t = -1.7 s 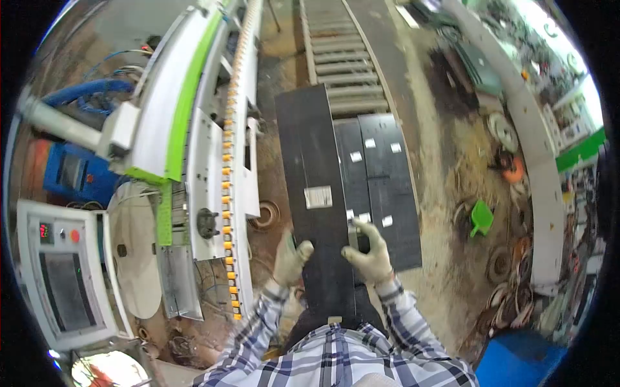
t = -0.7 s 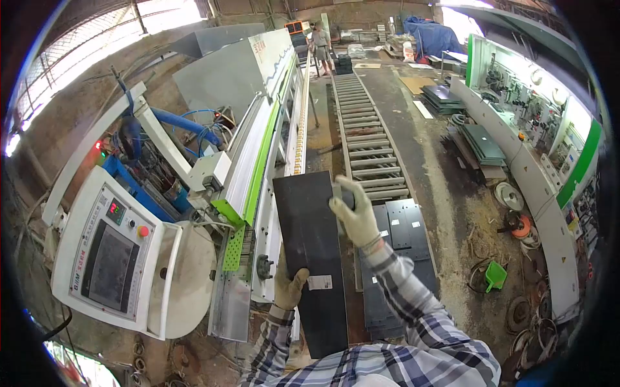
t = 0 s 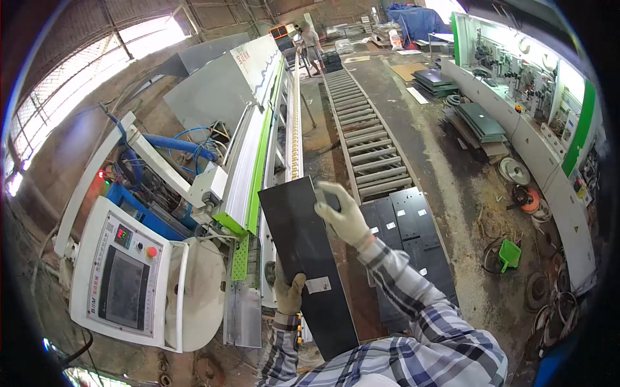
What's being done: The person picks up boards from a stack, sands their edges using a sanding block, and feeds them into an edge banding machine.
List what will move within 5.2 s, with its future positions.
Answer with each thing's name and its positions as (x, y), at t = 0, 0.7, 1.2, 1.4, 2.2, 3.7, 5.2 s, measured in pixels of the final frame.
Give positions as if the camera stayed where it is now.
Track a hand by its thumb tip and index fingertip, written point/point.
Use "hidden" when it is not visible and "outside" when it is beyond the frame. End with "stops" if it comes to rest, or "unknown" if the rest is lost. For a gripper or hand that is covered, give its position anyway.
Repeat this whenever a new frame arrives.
long black board with white label: (306, 261) (323, 260) (304, 243) (308, 250) (299, 256) (281, 258) (241, 315)
grey-green sanding block: (327, 200) (347, 230) (337, 196) (333, 192) (313, 161) (332, 283) (346, 306)
left hand: (298, 277)/(283, 252) (306, 284)/(292, 257) (299, 268)/(298, 258) (301, 278)/(295, 266) (303, 278)/(286, 263) (253, 235)/(245, 239) (256, 313)/(248, 305)
right hand: (318, 205)/(321, 183) (338, 227)/(336, 202) (342, 187)/(337, 167) (333, 190)/(336, 160) (303, 166)/(303, 147) (334, 290)/(328, 277) (339, 293)/(338, 283)

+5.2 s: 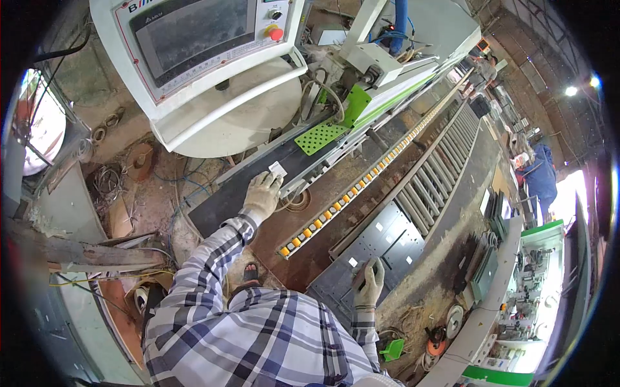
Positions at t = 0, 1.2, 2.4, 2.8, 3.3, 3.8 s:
grey-green sanding block: (360, 279) (348, 335) (326, 138) (335, 145) (332, 281) hidden
shorter black board with drilled holes and label: (400, 263) (400, 263) (400, 263) (400, 263) (371, 290) (371, 263)
left hand: (279, 191)/(281, 177) (313, 221)/(315, 196) (323, 140)/(314, 135) (337, 158)/(322, 145) (336, 287)/(331, 278) (361, 290)/(358, 275)
right hand: (371, 266)/(375, 257) (351, 330)/(355, 329) (369, 240)/(375, 232) (347, 310)/(354, 313) (351, 289)/(367, 293) (358, 283)/(360, 280)

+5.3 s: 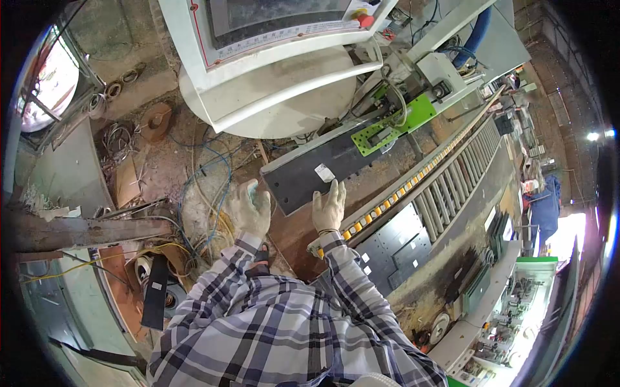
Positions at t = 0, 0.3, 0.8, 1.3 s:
shorter black board with drilled holes and label: (325, 168) (339, 158) (363, 145) hidden
left hand: (263, 192)/(254, 184) (290, 159)/(282, 160) (291, 160)/(282, 160) (290, 156)/(274, 153)
right hand: (317, 193)/(338, 180) (334, 181)/(351, 169) (365, 158)/(376, 152) (361, 265)/(368, 264)

